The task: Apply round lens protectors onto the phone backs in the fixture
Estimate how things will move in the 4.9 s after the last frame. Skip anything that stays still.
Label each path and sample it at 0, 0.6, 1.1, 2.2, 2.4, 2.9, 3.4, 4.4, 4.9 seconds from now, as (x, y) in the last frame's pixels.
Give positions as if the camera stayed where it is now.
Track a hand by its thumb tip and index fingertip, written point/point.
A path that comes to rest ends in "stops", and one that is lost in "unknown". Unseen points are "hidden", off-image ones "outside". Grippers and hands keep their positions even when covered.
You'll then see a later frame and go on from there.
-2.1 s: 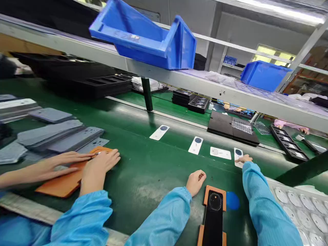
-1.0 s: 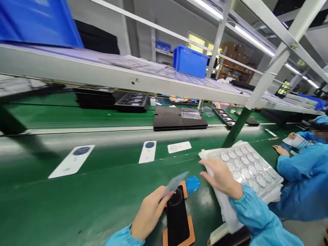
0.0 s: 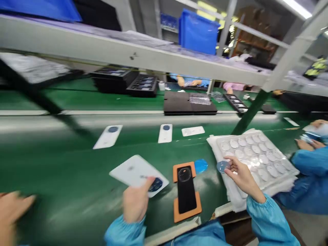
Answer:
white phone back cover: (139, 175) (139, 182) (139, 181) (165, 179) (166, 179) (167, 181) (173, 177) (187, 185) (187, 191)
round lens protector: (222, 166) (182, 175) (183, 176) (182, 177) (182, 177) (182, 177) (182, 177) hidden hidden
left hand: (152, 177)/(150, 175) (141, 181)/(146, 175) (143, 180)/(147, 174) (168, 179)/(173, 171) (167, 181)/(175, 172) (169, 182)/(176, 173) (174, 180)/(178, 170) (179, 189)/(185, 180) (178, 193)/(183, 183)
right hand: (227, 169)/(224, 160) (187, 181)/(179, 178) (190, 182)/(180, 182) (176, 176)/(175, 177) (178, 175)/(176, 176) (179, 174)/(176, 174) (182, 170)/(181, 173) (198, 184)/(188, 179) (194, 187)/(187, 177)

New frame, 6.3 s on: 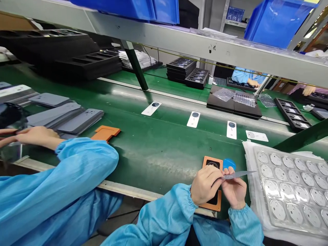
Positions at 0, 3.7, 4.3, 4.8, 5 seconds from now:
white phone back cover: (235, 176) (252, 129) stops
white phone back cover: (232, 130) hidden (178, 153) (183, 153) (183, 154)
round lens protector: hidden (304, 188) (212, 169) stops
right hand: (233, 176)/(233, 175) (301, 190)/(302, 186) (214, 178)/(211, 169) (214, 169)/(211, 167) (216, 168)/(211, 167)

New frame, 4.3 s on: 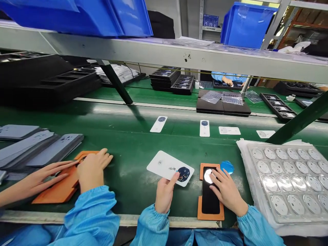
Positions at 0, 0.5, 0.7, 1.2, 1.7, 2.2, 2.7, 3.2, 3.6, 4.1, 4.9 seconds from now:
white phone back cover: (170, 168) (174, 168) (174, 168) (172, 170) (190, 173) (199, 176) (201, 176) (202, 176) (206, 174) (206, 175) (212, 186)
left hand: (178, 173)/(179, 169) (183, 172)/(183, 169) (183, 172)/(183, 170) (182, 173)/(182, 171) (195, 173)/(198, 173) (200, 178)/(200, 170) (200, 178)/(200, 169) (199, 177)/(202, 167) (205, 179)/(206, 168) (203, 177)/(208, 171) (204, 188)/(209, 179)
right hand: (213, 185)/(209, 176) (212, 176)/(209, 174) (214, 173)/(209, 173) (214, 175)/(209, 174) (201, 177)/(199, 177) (206, 171)/(203, 169) (205, 170)/(202, 169) (207, 170)/(202, 169) (208, 170)/(205, 173) (231, 172)/(229, 168) (220, 186)/(212, 176)

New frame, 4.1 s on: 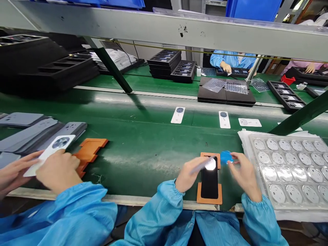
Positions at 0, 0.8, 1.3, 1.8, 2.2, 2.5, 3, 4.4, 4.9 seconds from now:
white phone back cover: (202, 165) (210, 174) (210, 173) (218, 163) (202, 127) (209, 117) (228, 123) stops
white phone back cover: (224, 120) (224, 120) (224, 120) (224, 120) (224, 120) (224, 120) hidden (169, 152) (162, 157)
round lens protector: (211, 164) hidden hidden (209, 165) (205, 131) hidden hidden hidden hidden
round lens protector: hidden hidden hidden hidden hidden hidden hidden (220, 166) (208, 163)
left hand: (201, 165)/(207, 160) (203, 176)/(208, 167) (202, 180)/(208, 170) (206, 168)/(204, 170) (199, 149)/(197, 145) (197, 146)/(196, 148) (197, 146)/(197, 149) (186, 153)/(187, 157) (184, 154)/(183, 152)
right hand: (230, 162)/(228, 158) (219, 174)/(212, 165) (220, 180)/(212, 169) (222, 166)/(217, 164) (205, 133)/(206, 132) (208, 120)/(211, 122) unknown

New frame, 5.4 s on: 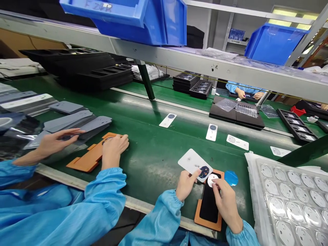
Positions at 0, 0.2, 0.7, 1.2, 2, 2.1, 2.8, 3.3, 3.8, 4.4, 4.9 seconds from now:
white phone back cover: (195, 165) (204, 172) (206, 174) (205, 170) (214, 191) (214, 191) (212, 196) (214, 195) (231, 188) (232, 176) (220, 134)
round blue backing film: hidden hidden hidden (220, 170) (231, 177) (231, 177) (231, 177) (231, 177) (231, 177) hidden hidden
left hand: (202, 169)/(200, 178) (208, 174)/(211, 171) (208, 177)/(212, 170) (204, 171)/(207, 168) (207, 190)/(213, 185) (207, 190)/(212, 185) (205, 195)/(211, 186) (205, 195)/(212, 180) (222, 192)/(224, 190) (217, 186)/(213, 188) (202, 161)/(200, 162)
right hand: (215, 185)/(211, 181) (212, 177)/(212, 175) (215, 174)/(212, 173) (224, 173)/(223, 176) (224, 197)/(217, 188) (224, 197)/(217, 187) (221, 203)/(215, 187) (223, 199)/(215, 187) (234, 187)/(221, 181) (218, 184)/(219, 182) (205, 141)/(208, 141)

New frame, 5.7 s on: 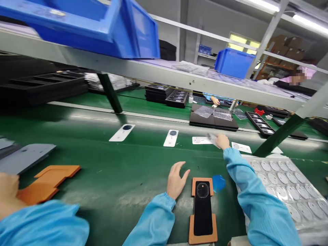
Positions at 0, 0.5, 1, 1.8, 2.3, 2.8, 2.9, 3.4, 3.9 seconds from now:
white phone back cover: (213, 139) (213, 165) (203, 168) (182, 176) (180, 175) (181, 176) (183, 176) (197, 180) (201, 181)
round lens protector: hidden hidden (266, 165) (213, 185) (203, 189) (203, 189) (203, 189) (205, 190) (205, 190)
left hand: (188, 169)/(185, 162) (198, 180)/(198, 183) (191, 182)/(190, 183) (184, 181)/(182, 178) (180, 179)/(179, 177) (176, 180)/(178, 176) (176, 180)/(179, 177) (193, 181)/(193, 179) (195, 185)/(198, 178)
right hand: (215, 138)/(216, 141) (260, 162)/(259, 160) (266, 167)/(267, 163) (214, 189)/(211, 186) (206, 198)/(197, 191) (210, 197)/(203, 197) (209, 196)/(202, 193) (202, 186)/(201, 184) (202, 182)/(200, 181)

